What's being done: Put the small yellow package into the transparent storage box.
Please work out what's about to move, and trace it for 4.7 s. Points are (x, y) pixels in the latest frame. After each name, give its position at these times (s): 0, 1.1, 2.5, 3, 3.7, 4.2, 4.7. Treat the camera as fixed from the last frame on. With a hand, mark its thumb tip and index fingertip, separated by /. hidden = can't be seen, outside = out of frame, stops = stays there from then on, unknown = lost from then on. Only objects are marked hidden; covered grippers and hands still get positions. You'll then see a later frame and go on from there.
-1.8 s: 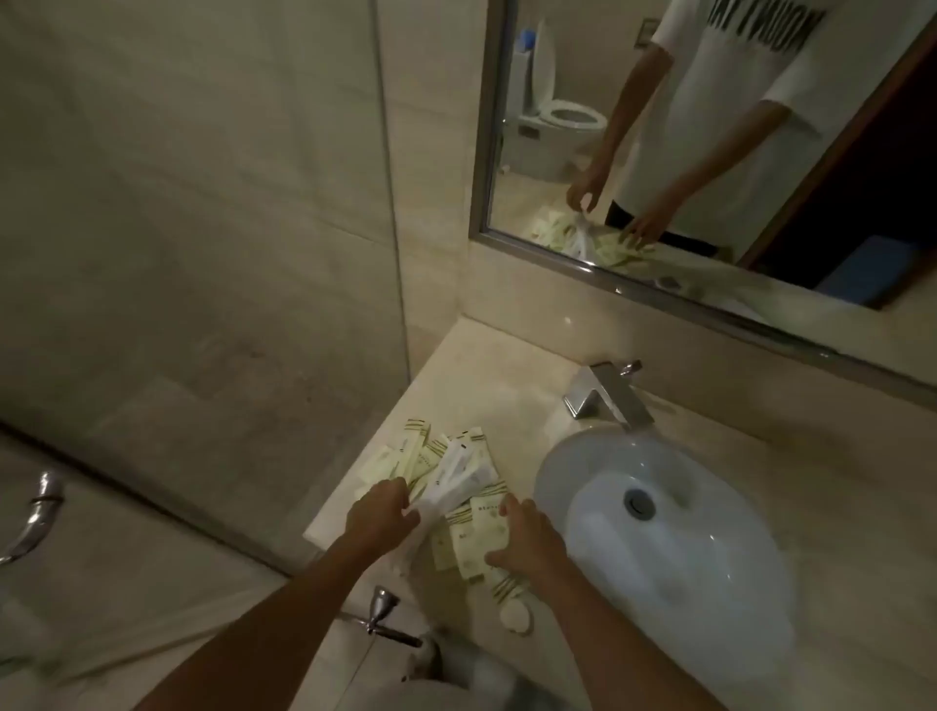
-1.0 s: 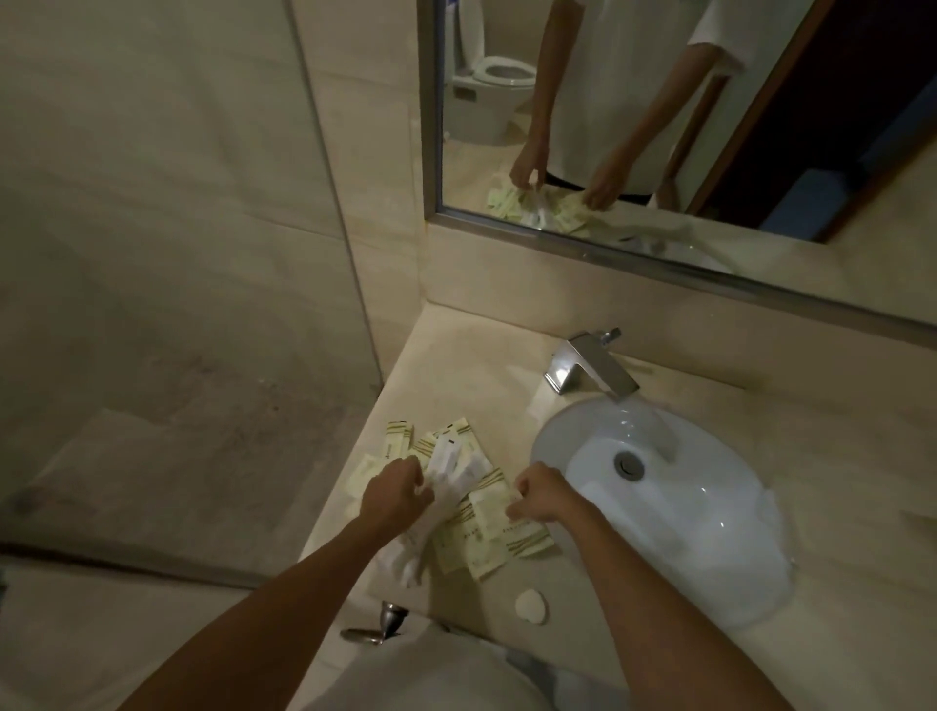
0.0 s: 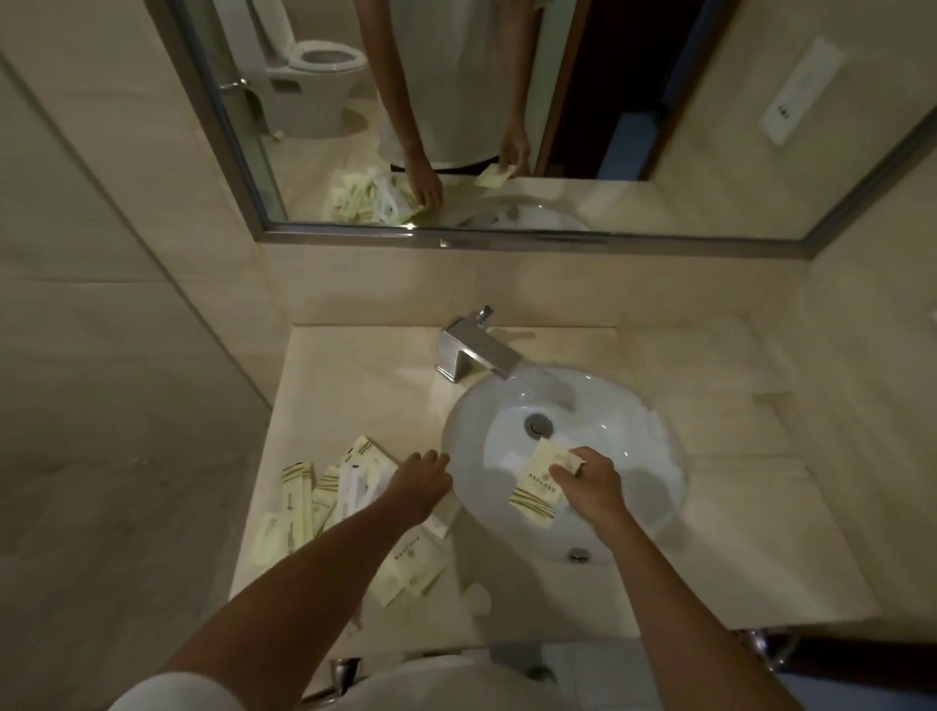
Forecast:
small yellow striped package: (543, 482) (740, 432) (710, 446) hidden hidden hidden hidden
small yellow striped package: (439, 513) (733, 432) (734, 424) (749, 433) (727, 442) stops
left hand: (422, 493)/(434, 484) (649, 434)/(649, 412) (674, 427)/(680, 417) (681, 429)/(696, 425) (660, 421)/(658, 421) (542, 453)/(540, 453) (426, 537)/(421, 528)
right hand: (554, 466)/(559, 465) (759, 436)/(761, 423) (716, 446)/(720, 431) (768, 444)/(764, 434) (746, 425)/(745, 424) (638, 429)/(642, 428) (528, 488)/(538, 483)

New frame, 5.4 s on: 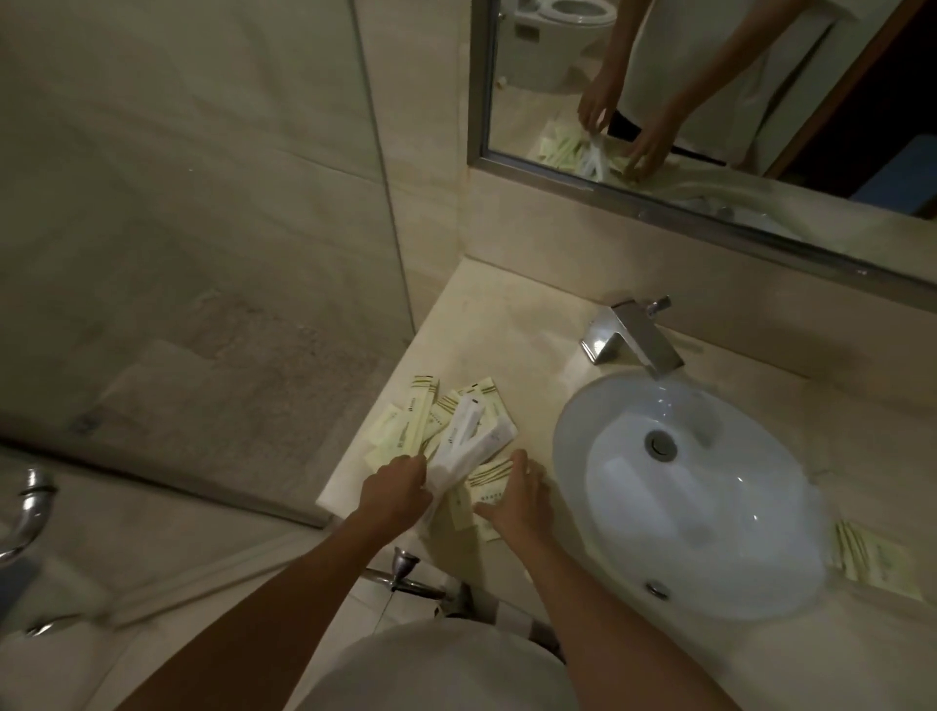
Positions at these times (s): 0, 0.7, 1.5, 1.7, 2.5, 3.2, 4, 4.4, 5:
small yellow striped package: (492, 491) (568, 494) (626, 505) (667, 516) (897, 559) (887, 558) (889, 567) outside hidden
small yellow striped package: (461, 507) (484, 507) (546, 478) (570, 477) (766, 506) (836, 504) (886, 532) outside (918, 555)
left hand: (431, 484)/(423, 480) (464, 499)/(499, 472) (530, 463)/(542, 454) (563, 462)/(575, 457) (705, 508)/(739, 499) (782, 501)/(813, 496) (847, 517)/(857, 510) (894, 549)/(910, 543) (914, 593)/(909, 566)
right hand: (476, 504)/(517, 453) (548, 486)/(574, 487) (615, 487)/(620, 498) (649, 502)/(658, 511) (916, 555)/(906, 554) (887, 553)/(880, 525) (856, 563)/(874, 524) outside outside

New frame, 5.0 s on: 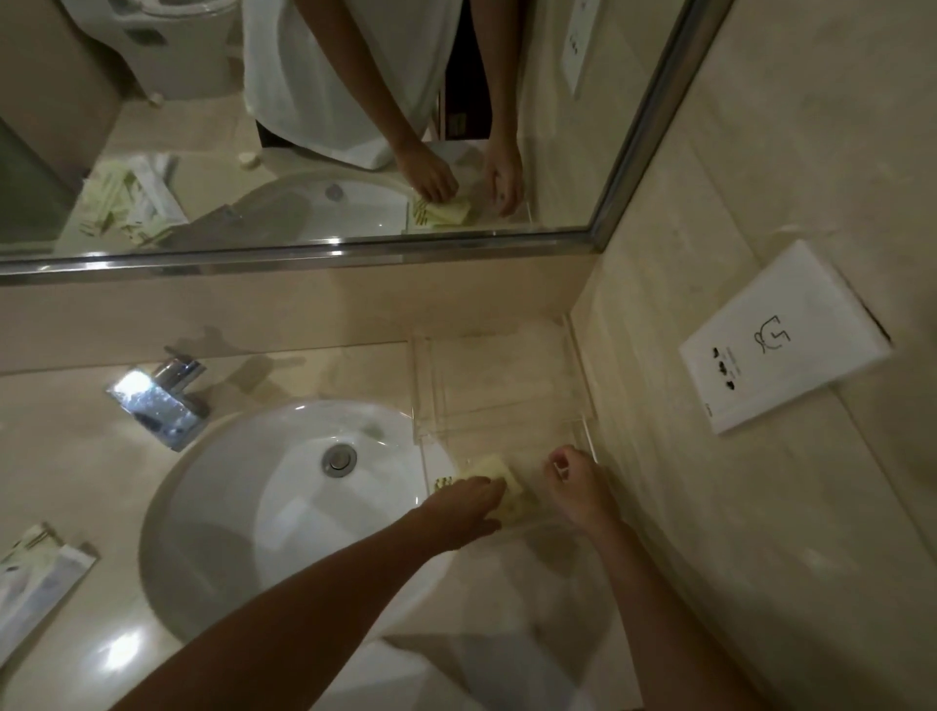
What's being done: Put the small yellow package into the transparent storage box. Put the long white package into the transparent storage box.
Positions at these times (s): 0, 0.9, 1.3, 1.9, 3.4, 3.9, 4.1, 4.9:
small yellow striped package: (490, 482) (492, 497) (488, 497) (488, 497) (475, 499) stops
long white package: (37, 604) (37, 604) (37, 604) (37, 604) (37, 604) (37, 604) (13, 636) (74, 644)
left hand: (496, 519)/(494, 493) (462, 523)/(476, 480) (456, 509)/(471, 485) (452, 507)/(473, 481) (15, 644)/(33, 633) outside outside outside
right hand: (546, 465)/(547, 465) (547, 470)/(547, 471) (518, 480)/(526, 481) (526, 472)/(531, 478) (174, 554)/(156, 567) (14, 636)/outside (3, 642)/outside (32, 649)/(20, 647)

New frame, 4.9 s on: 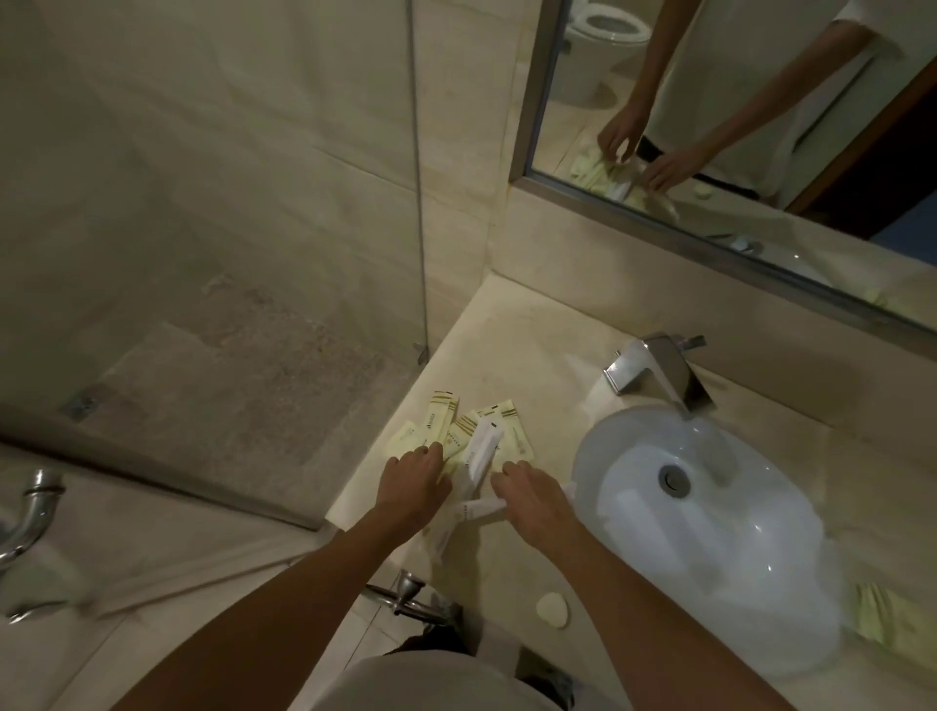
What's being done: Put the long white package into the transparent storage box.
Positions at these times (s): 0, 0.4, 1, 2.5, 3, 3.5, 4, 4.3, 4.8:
long white package: (505, 504) (571, 509) (635, 492) outside outside outside outside outside hidden
long white package: (470, 472) (472, 467) (490, 464) (792, 497) (799, 501) (796, 500) (872, 559) (917, 601) (911, 573)
left hand: (448, 471)/(440, 463) (470, 487)/(465, 473) (480, 504)/(483, 475) (789, 530)/(818, 517) (810, 530)/(825, 519) (811, 528)/(824, 517) (847, 579)/(902, 567) (904, 584)/outside (923, 579)/outside
right hand: (515, 496)/(503, 487) (592, 516)/(582, 498) (632, 505)/(638, 491) outside/(926, 603) outside outside/(923, 589) outside outside outside

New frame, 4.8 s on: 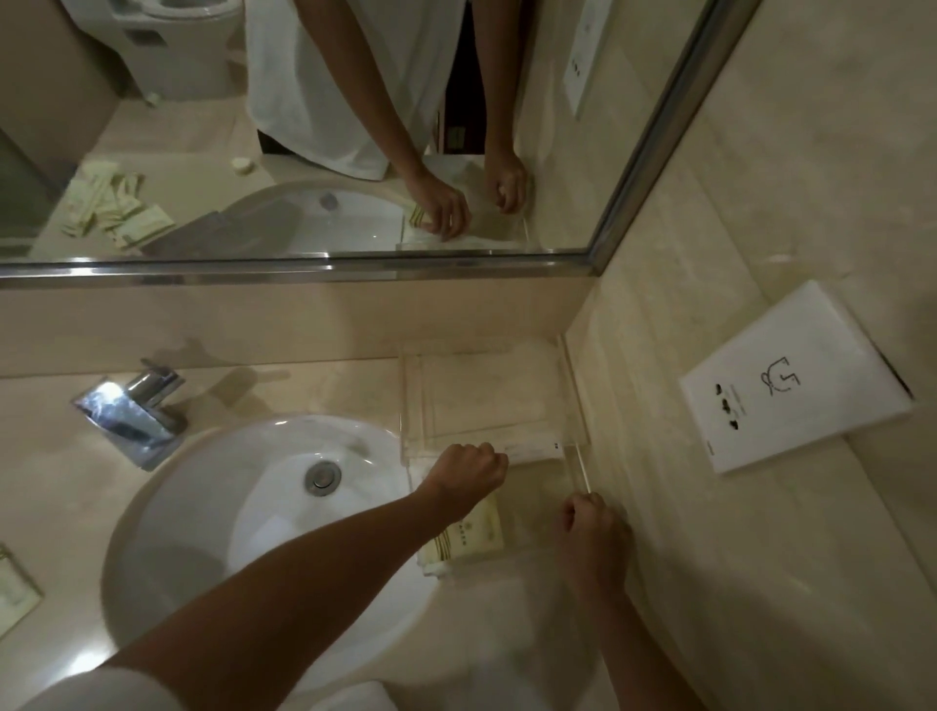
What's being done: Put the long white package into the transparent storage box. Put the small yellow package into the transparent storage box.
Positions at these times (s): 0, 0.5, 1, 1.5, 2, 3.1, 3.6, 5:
small yellow sachet: (13, 591) (13, 591) (13, 591) (13, 591) (13, 591) (8, 586) outside (289, 545)
small yellow sachet: outside outside outside outside outside outside outside (171, 595)
left hand: (456, 477)/(485, 455) (467, 457)/(474, 463) (405, 456)/(399, 462) (182, 549)/(183, 546) outside outside outside (154, 557)/(163, 577)
right hand: (566, 524)/(563, 532) (570, 507)/(563, 516) (520, 477)/(517, 480) (335, 507)/(336, 503) (41, 617)/(54, 616) outside outside (294, 564)/(292, 562)

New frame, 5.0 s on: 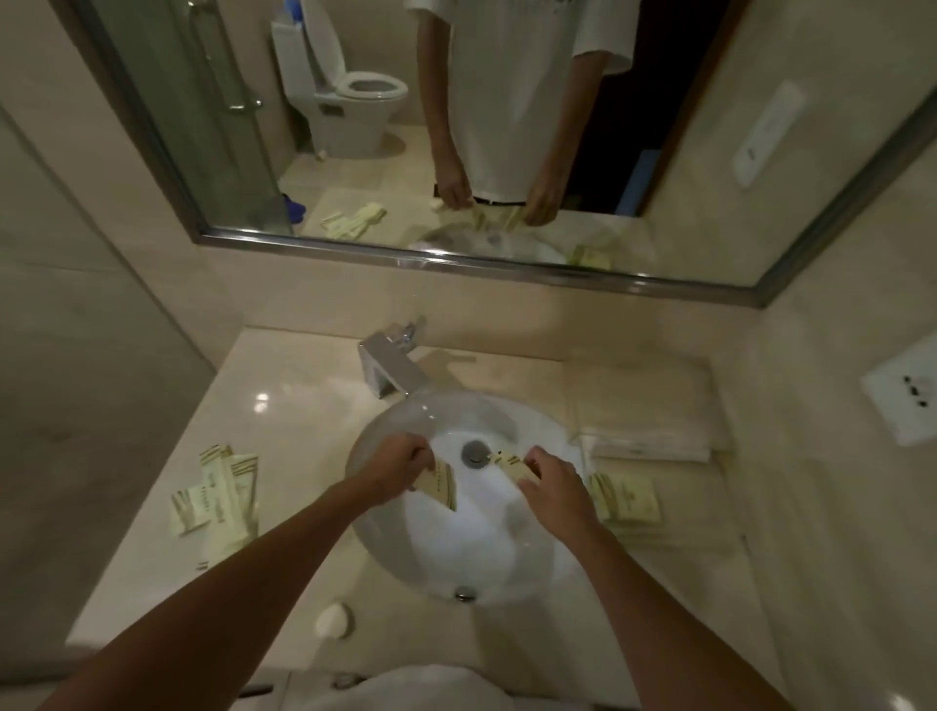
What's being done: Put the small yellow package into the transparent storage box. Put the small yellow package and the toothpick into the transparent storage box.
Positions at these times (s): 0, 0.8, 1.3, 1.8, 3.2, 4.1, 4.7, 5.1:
small yellow sachet: (514, 468) (682, 484) (677, 487) (680, 498) (693, 500) stops
small yellow sachet: (435, 482) (579, 449) (595, 445) (631, 455) (673, 498) stops
left hand: (423, 454)/(428, 470) (566, 450)/(574, 427) (587, 443)/(592, 423) (620, 451)/(626, 435) (640, 445)/(642, 450) (293, 522)/(295, 525) (235, 497)/(201, 511) (238, 511)/(221, 520)
right hand: (523, 479)/(524, 476) (694, 504)/(696, 489) (705, 513)/(698, 490) (709, 483)/(704, 478) (709, 460)/(711, 461) (390, 487)/(402, 496) (285, 509)/(291, 511) (261, 513)/(266, 517)

